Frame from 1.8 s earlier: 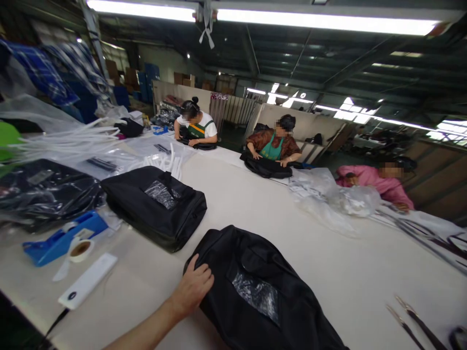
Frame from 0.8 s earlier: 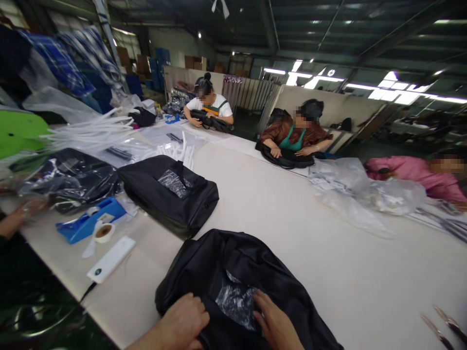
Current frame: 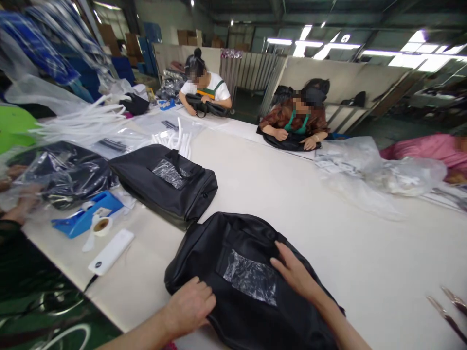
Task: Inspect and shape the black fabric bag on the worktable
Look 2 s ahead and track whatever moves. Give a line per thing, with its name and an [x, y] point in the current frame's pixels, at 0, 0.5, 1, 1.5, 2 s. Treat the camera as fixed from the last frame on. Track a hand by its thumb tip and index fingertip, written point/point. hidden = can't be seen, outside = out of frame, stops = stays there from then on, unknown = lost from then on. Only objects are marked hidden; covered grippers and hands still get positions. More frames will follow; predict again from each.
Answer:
black fabric bag with clear pocket: [248, 279] [257, 277] [255, 269] [255, 270] [251, 270]
left hand: [211, 326]/[212, 304] [224, 270]/[218, 261] [235, 268]/[242, 252] [236, 277]/[235, 279] [234, 269]/[234, 271]
right hand: [275, 260]/[276, 246] [266, 293]/[270, 283] [265, 278]/[269, 270] [303, 332]/[276, 304] [329, 333]/[306, 310]

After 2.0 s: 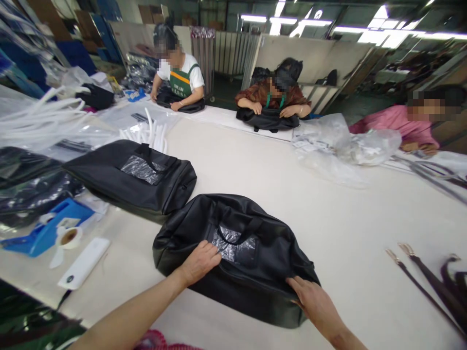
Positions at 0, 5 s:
black fabric bag with clear pocket: [235, 255] [253, 250]
left hand: [216, 259]/[216, 260] [214, 270]/[220, 260]
right hand: [304, 296]/[285, 281] [215, 294]/[224, 267]

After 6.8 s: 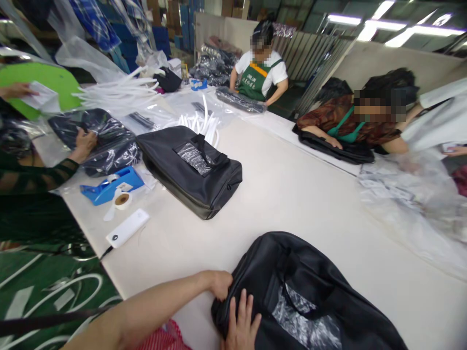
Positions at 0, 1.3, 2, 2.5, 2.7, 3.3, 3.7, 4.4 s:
black fabric bag with clear pocket: [303, 299] [234, 289] [221, 277] [219, 272] [225, 267] [235, 267] [240, 258] [237, 264]
left hand: [224, 299]/[224, 300] [228, 290]/[252, 289] outside outside outside [293, 271]/[289, 274] [288, 262]/[286, 268] [293, 273]/[296, 271]
right hand: [230, 328]/[232, 300] [191, 338]/[202, 288] outside outside outside outside [297, 327]/[282, 338] [282, 305]/[279, 286]

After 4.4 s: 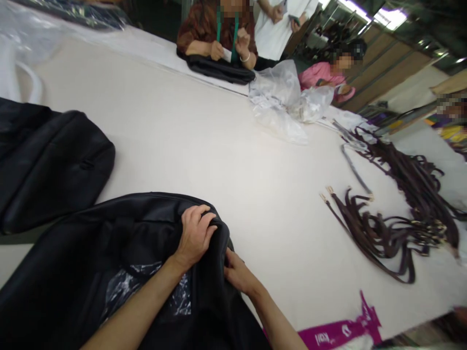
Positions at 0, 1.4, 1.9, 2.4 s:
black fabric bag with clear pocket: [139, 277] [171, 307] [155, 287] [161, 295]
left hand: [212, 227]/[216, 221] outside/[239, 306] outside/[249, 310] outside/[252, 322]

